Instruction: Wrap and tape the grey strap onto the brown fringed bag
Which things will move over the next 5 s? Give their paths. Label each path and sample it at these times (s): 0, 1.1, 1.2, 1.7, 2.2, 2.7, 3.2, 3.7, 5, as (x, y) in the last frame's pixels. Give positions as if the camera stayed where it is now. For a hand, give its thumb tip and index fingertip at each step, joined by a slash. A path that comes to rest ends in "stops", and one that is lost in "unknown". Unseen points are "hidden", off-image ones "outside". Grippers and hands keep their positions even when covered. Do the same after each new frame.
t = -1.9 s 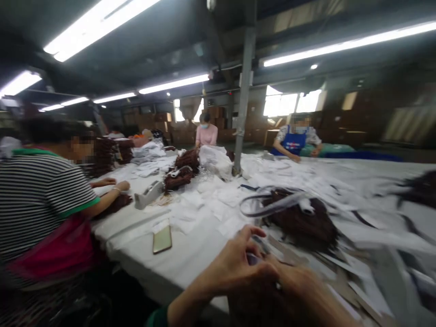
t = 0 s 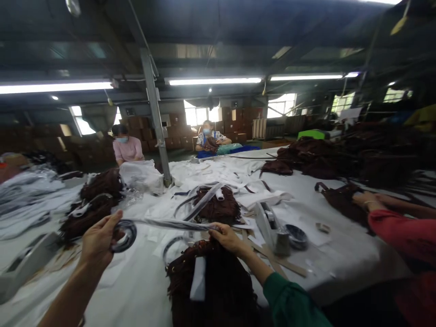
long grey wrapped strap: (129, 233) (166, 224) (170, 225) (187, 217) (194, 229) (201, 235) (203, 234) (202, 247) (201, 253)
left hand: (128, 212)/(121, 218) (169, 207)/(162, 211) (176, 207)/(167, 212) (171, 198)/(169, 204) (205, 223)/(199, 221) (202, 222)/(202, 223) (194, 212)/(193, 219) unknown
right hand: (211, 229)/(208, 231) (206, 223)/(203, 209) (197, 226)/(193, 212) (189, 224)/(187, 222) (193, 244)/(194, 233) (204, 245)/(204, 241) (204, 237)/(208, 235) (210, 242)/(208, 246) (246, 250)/(245, 243)

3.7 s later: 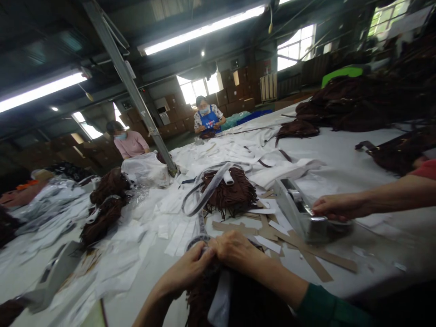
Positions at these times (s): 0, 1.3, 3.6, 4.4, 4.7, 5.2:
long grey wrapped strap: (208, 254) (208, 262) (194, 264) stops
cardboard strip with white backing: hidden hidden (286, 239) (206, 270) (203, 272) (186, 259)
right hand: (217, 246)/(216, 251) (266, 254)/(264, 241) (307, 247)/(303, 254) (207, 273)/(210, 282) (198, 269)/(202, 269) (196, 268)/(205, 263)

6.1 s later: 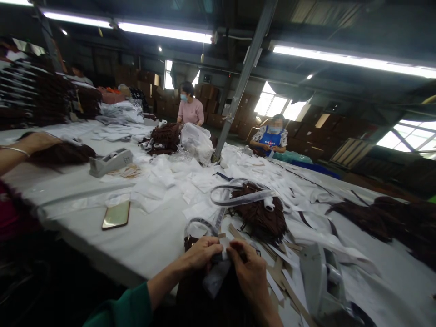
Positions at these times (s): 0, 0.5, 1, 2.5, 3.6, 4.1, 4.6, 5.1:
cardboard strip with white backing: (223, 243) (220, 252) (219, 256) (225, 254) (223, 257) stops
piece of clear tape: hidden hidden hidden hidden hidden hidden (356, 325) outside
right hand: (231, 248)/(230, 241) (225, 254)/(220, 247) (222, 260)/(220, 248) (232, 251)/(226, 254) (340, 302)/(339, 291) (352, 306)/(346, 314) outside outside

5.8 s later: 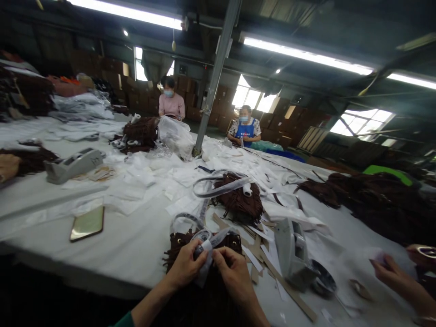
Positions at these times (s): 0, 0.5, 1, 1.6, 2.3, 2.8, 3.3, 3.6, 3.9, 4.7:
brown fringed bag: (204, 286) (204, 286) (204, 286) (204, 286) (209, 282) (211, 277) (215, 271) (216, 270) (223, 273) (247, 285)
long grey wrapped strap: (204, 245) (201, 242) (202, 244) (209, 242) (247, 228) (255, 224) (262, 220) (254, 229) (255, 232) (264, 237)
cardboard strip with white backing: (206, 246) (204, 245) (204, 244) (211, 240) (252, 226) hidden hidden hidden hidden hidden
piece of clear tape: (211, 251) (204, 245) (204, 244) (211, 240) hidden hidden hidden hidden hidden hidden
left hand: (208, 250)/(206, 252) (207, 251)/(206, 255) (206, 244)/(204, 247) (212, 241)/(208, 243) (199, 241)/(194, 223) (188, 254)/(192, 250) (188, 254)/(190, 251) (187, 255)/(190, 252) (188, 256)/(189, 252) (187, 212)/(186, 218)
right hand: (213, 251)/(211, 259) (206, 241)/(211, 261) (207, 249)/(210, 247) (222, 250)/(219, 237) (249, 228)/(249, 222) unknown

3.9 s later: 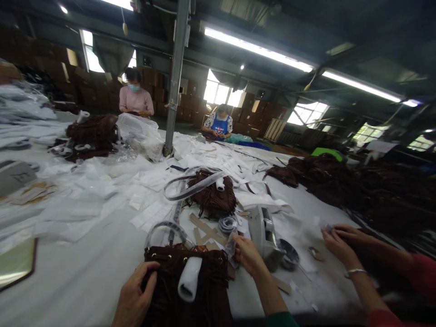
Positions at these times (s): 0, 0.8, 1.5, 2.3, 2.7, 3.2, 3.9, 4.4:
long grey wrapped strap: (228, 225) (231, 228) (228, 215) (230, 225) stops
short grey wrapped strap: (165, 226) (165, 226) (151, 217) (167, 241) (172, 229) (164, 225) (168, 231) (173, 234)
left hand: (156, 270)/(159, 265) (155, 220)/(154, 226) (147, 216)/(148, 211) (160, 241)/(157, 251) (160, 235)/(156, 244) unknown
right hand: (231, 233)/(231, 238) (229, 235)/(226, 232) (218, 228)/(219, 218) (187, 237)/(183, 229) (194, 225)/(187, 223) (177, 228)/(173, 222) (174, 244)/(164, 247) (179, 235)/(171, 244)

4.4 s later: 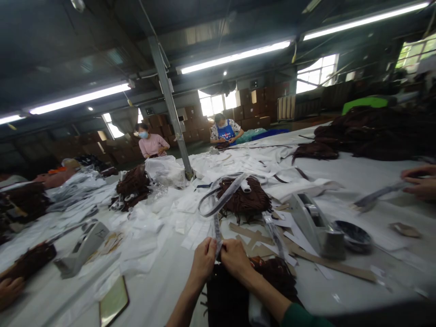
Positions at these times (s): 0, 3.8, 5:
short grey wrapped strap: (218, 248) (217, 245) (220, 262)
left hand: (217, 238)/(214, 250) (235, 227)/(247, 235) (218, 258)/(222, 266)
right hand: (222, 247)/(219, 257) (220, 236)/(217, 235) unknown

